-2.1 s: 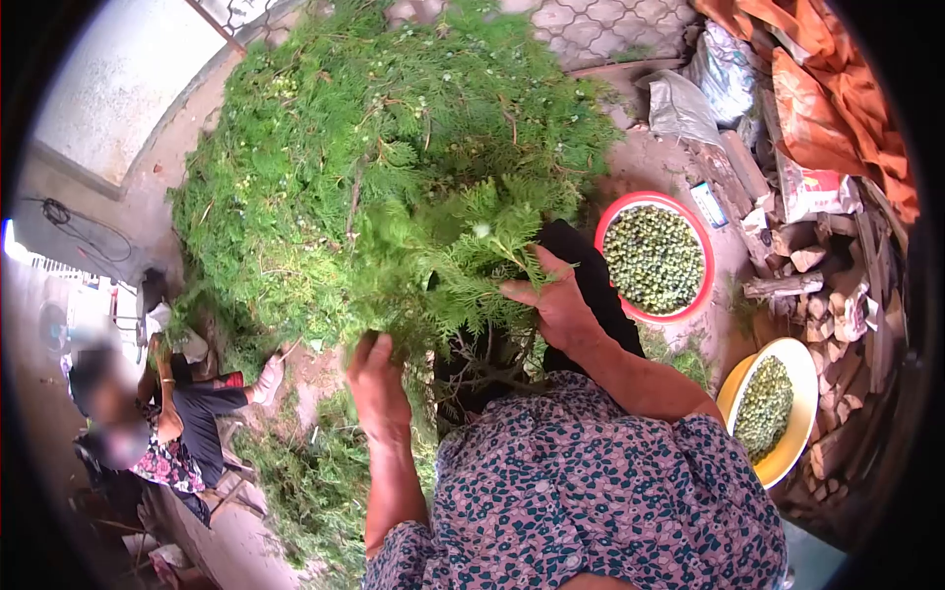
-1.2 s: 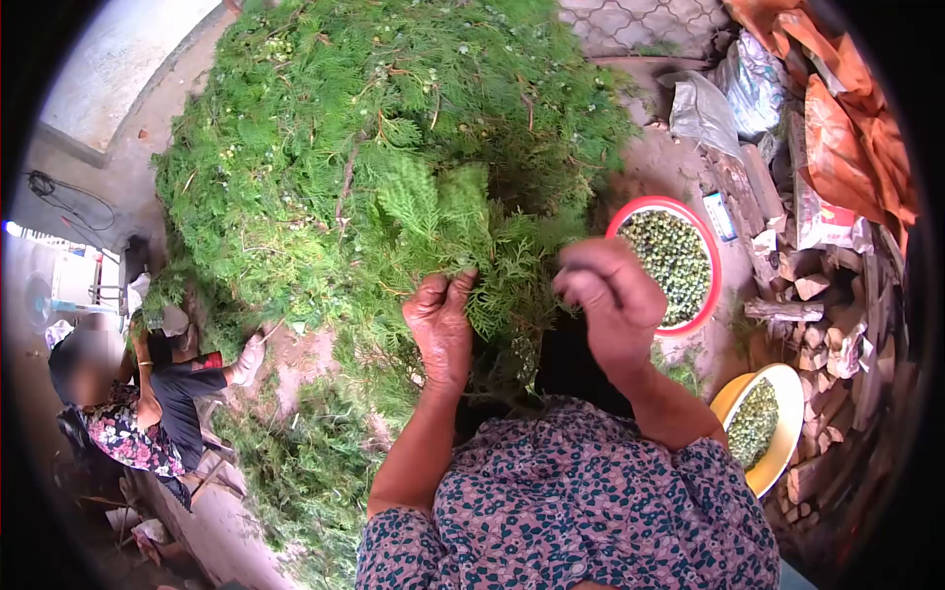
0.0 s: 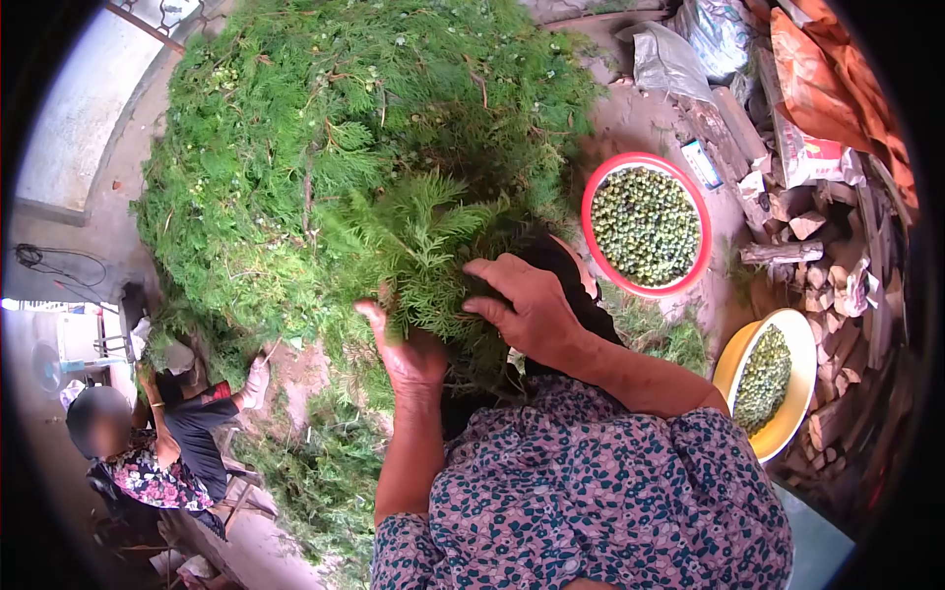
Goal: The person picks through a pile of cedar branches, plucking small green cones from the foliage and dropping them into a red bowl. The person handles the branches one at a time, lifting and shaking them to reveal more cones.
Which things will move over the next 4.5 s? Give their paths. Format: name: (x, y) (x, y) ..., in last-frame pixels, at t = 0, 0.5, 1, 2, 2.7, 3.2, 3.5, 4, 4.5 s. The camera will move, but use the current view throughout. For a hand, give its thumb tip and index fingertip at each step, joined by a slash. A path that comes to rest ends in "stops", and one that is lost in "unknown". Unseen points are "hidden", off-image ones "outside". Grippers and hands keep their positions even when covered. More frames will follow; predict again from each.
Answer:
bright green bushy cedar branch: (433, 273) (442, 275) (433, 276) (443, 261) (433, 283) (418, 277) (413, 264) (432, 257) (455, 263)
left hand: (378, 294)/(405, 265) (434, 309)/(397, 282) (412, 316)/(405, 292) (470, 291)/(463, 278) (363, 299)/(384, 293) (420, 291)/(405, 283) (428, 277)/(413, 268) (445, 279)/(430, 268) (482, 274)/(477, 253)
right hand: (474, 305)/(475, 268) (504, 284)/(502, 276) (475, 314)/(469, 299) (468, 283)/(469, 257) (592, 191)/(590, 179) (449, 312)/(463, 290) (452, 314)/(467, 292) (456, 275)/(446, 250) (499, 255)/(488, 246)

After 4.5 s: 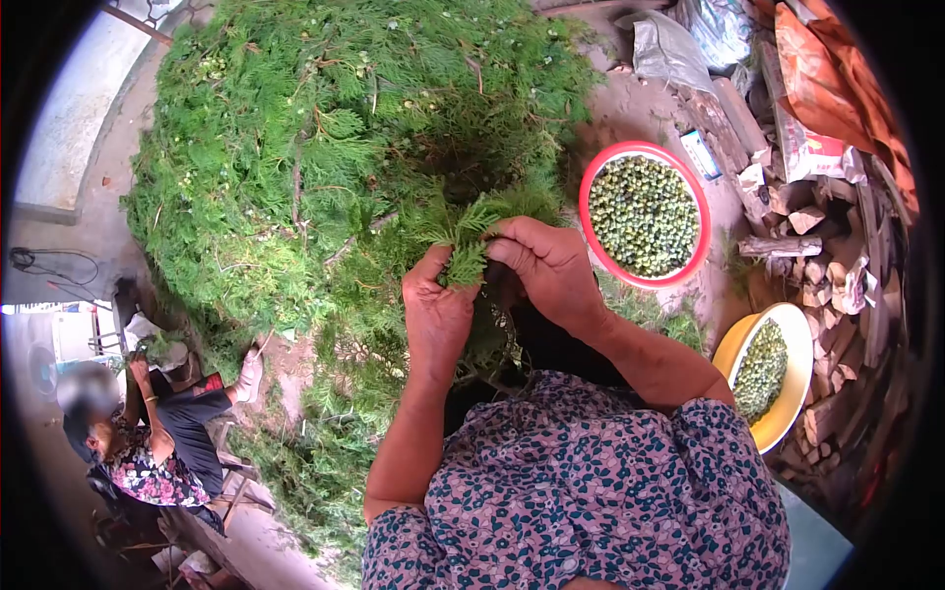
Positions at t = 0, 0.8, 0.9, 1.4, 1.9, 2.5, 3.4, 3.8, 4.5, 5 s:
bright green bushy cedar branch: (450, 258) (429, 281) (423, 278) (382, 249) (322, 211) (285, 180) (248, 227) (233, 248) (246, 313) (314, 466)
left hand: (479, 269)/(474, 248) (393, 316)/(383, 301) (400, 331)/(392, 316) (431, 413)/(429, 398) (459, 339)/(454, 315) (382, 309)/(350, 298) (341, 307)/(350, 303) (329, 331)/(340, 326) (306, 369)/(320, 364) (323, 508)/(324, 505)
right hand: (498, 251)/(487, 241) (507, 296)/(501, 272) (459, 325)/(467, 285) (473, 282)/(458, 252) (433, 223)/(415, 209) (394, 264)/(394, 228) (315, 313)/(289, 268) (324, 290)/(300, 253) (447, 204)/(435, 192) (455, 198)/(447, 183)

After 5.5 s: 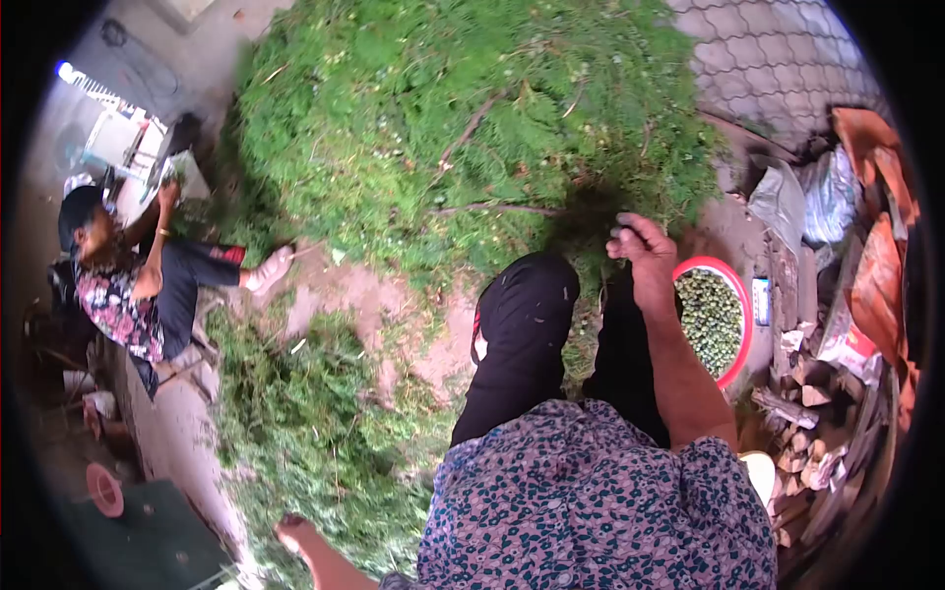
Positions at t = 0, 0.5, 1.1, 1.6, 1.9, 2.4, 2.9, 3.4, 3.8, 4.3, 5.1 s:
dark green cedar branch with cones: hidden (576, 109) (576, 109) (576, 109) (561, 97) (577, 84) (623, 25) (559, 65) (547, 80) (512, 119) (505, 108)
left hand: (271, 530)/(275, 526) (468, 161)/(466, 153) (546, 118)/(536, 123) (562, 166)/(553, 166) (557, 159)/(547, 156) (502, 155)/(489, 146) (502, 134)/(486, 121) (487, 102)/(488, 97) (514, 103)/(511, 94) (451, 70)/(440, 71) (488, 72)/(498, 85)
right hand: (625, 231)/(622, 216) (640, 240)/(636, 226) (656, 234)/(651, 222) (599, 120)/(595, 118) (564, 78)/(578, 86) (610, 71)/(606, 67) (681, 46)/(680, 37) (627, 95)/(627, 85) (617, 106)/(615, 93) (590, 151)/(573, 147) (563, 119)/(565, 113)

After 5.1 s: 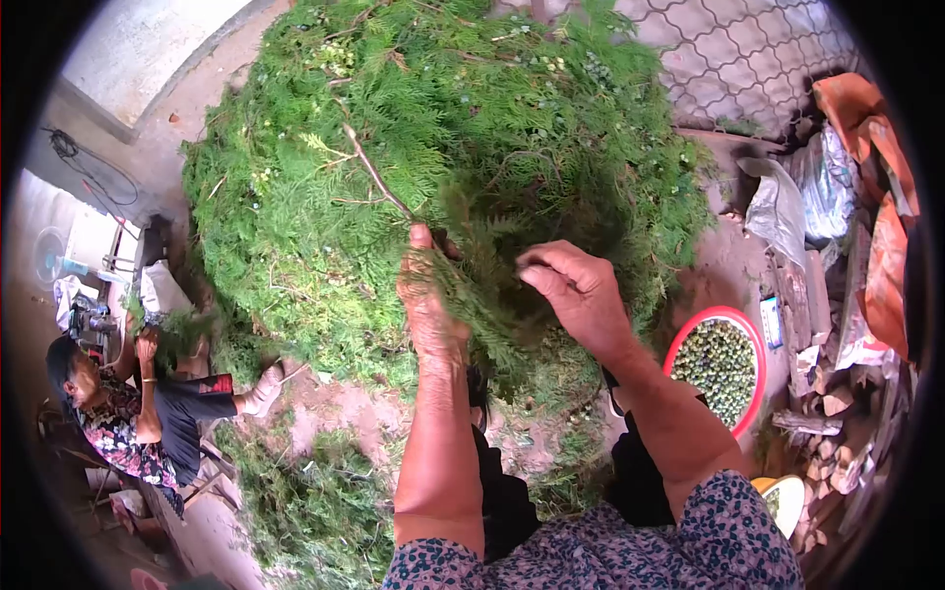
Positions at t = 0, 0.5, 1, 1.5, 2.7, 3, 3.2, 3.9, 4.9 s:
dark green cedar branch with cones: (450, 258) (464, 261) (477, 271) (468, 273) (492, 314) (494, 322) (502, 310) (484, 344) (508, 339)
left hand: (413, 232)/(434, 234) (495, 250)/(474, 239) (511, 256)/(488, 245) (508, 250)/(485, 239) (551, 321)/(548, 296) (541, 333)/(556, 308) (529, 305)/(544, 285) (472, 256)/(468, 258) (510, 260)/(507, 260)
right hand: (527, 282)/(528, 262) (572, 242)/(568, 218) (601, 214)/(599, 199) (558, 242)/(572, 223) (538, 243)/(535, 251) (504, 262)/(511, 272) (520, 262)/(522, 266) (495, 304)/(493, 296) (527, 267)/(527, 254)

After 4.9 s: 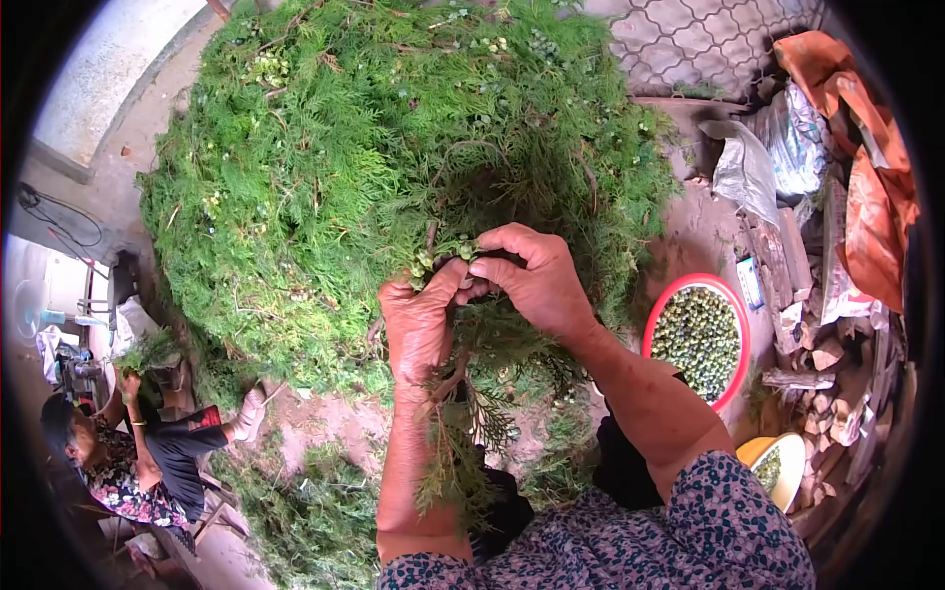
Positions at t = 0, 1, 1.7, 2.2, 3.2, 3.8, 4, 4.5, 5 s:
dark green cedar branch with cones: (472, 339) (483, 342) (492, 340) (493, 341) (491, 344) (499, 344) (498, 343) (500, 353) (501, 352)
left hand: (458, 262)/(455, 264) (477, 265)/(477, 261) (475, 266)/(470, 254) (477, 266)/(471, 267) (479, 266)/(481, 284) (476, 269)/(480, 265) (449, 260)/(452, 261) (419, 264)/(426, 258) (411, 267)/(417, 261)
right hand: (478, 267)/(477, 253) (495, 239)/(487, 242) (500, 239)/(499, 240) (490, 255)/(494, 254) (495, 247)/(488, 249) (512, 245)/(506, 248) (608, 214)/(600, 205) (739, 326)/(735, 325) (716, 287)/(711, 275)

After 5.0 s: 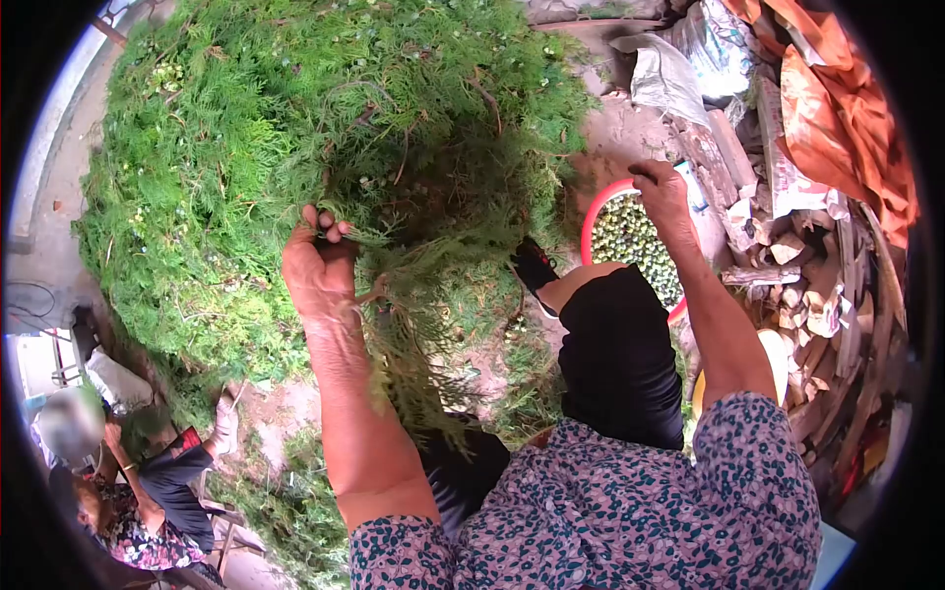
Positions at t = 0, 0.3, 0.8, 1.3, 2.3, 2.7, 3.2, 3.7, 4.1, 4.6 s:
dark green cedar branch with cones: (413, 280) (414, 278) (464, 261) (414, 203) (423, 201) (435, 196) (455, 195) (456, 201) (413, 244) (400, 243)
left hand: (305, 215)/(310, 208) (307, 215)/(312, 208) (327, 202)/(337, 194) (279, 216)/(272, 205) (352, 200)/(351, 198) (335, 196)/(351, 222) (268, 208)/(283, 213) (322, 195)/(336, 192) (340, 188)/(357, 189) (361, 210)/(354, 201)
right hand: (638, 176)/(631, 165) (510, 232)/(497, 256) (449, 243)/(443, 239) (434, 199)/(422, 155) (458, 156)/(466, 143) (478, 166)/(477, 149) (519, 149)/(502, 146) (487, 172)/(479, 152) (424, 249)/(396, 205) (428, 236)/(398, 200)

